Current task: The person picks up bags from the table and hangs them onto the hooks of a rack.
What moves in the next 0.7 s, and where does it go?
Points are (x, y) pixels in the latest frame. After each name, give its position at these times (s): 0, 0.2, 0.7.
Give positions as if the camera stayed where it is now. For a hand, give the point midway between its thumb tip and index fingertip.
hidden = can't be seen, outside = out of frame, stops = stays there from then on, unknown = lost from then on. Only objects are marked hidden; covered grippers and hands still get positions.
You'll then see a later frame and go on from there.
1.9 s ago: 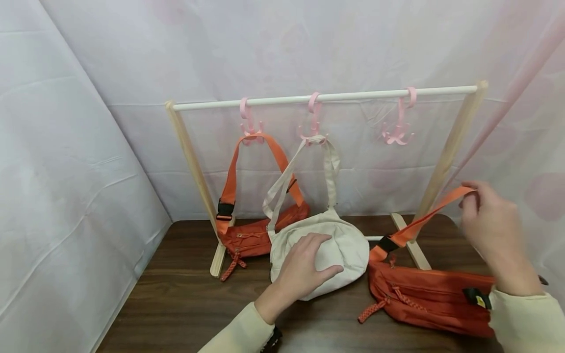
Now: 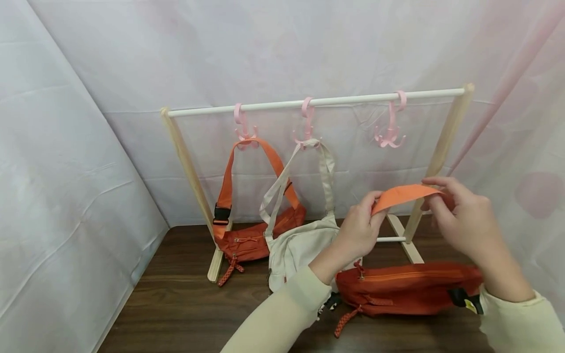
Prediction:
orange waist bag with orange strap: (408, 288) (400, 285) (386, 278)
left hand: (390, 201) (386, 198) (378, 192)
right hand: (429, 189) (422, 194) (416, 196)

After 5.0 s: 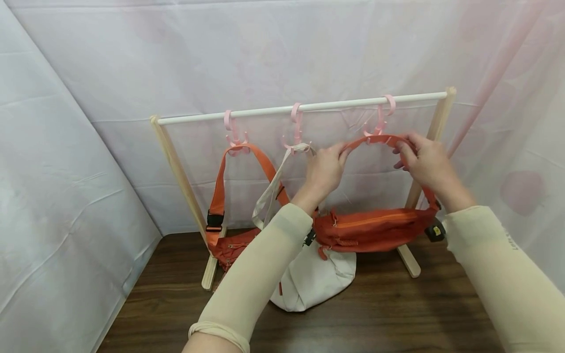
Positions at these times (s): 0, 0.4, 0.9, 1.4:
left hand: (349, 152) (347, 165) (347, 167) (348, 176)
right hand: (396, 144) (395, 152) (398, 158) (403, 158)

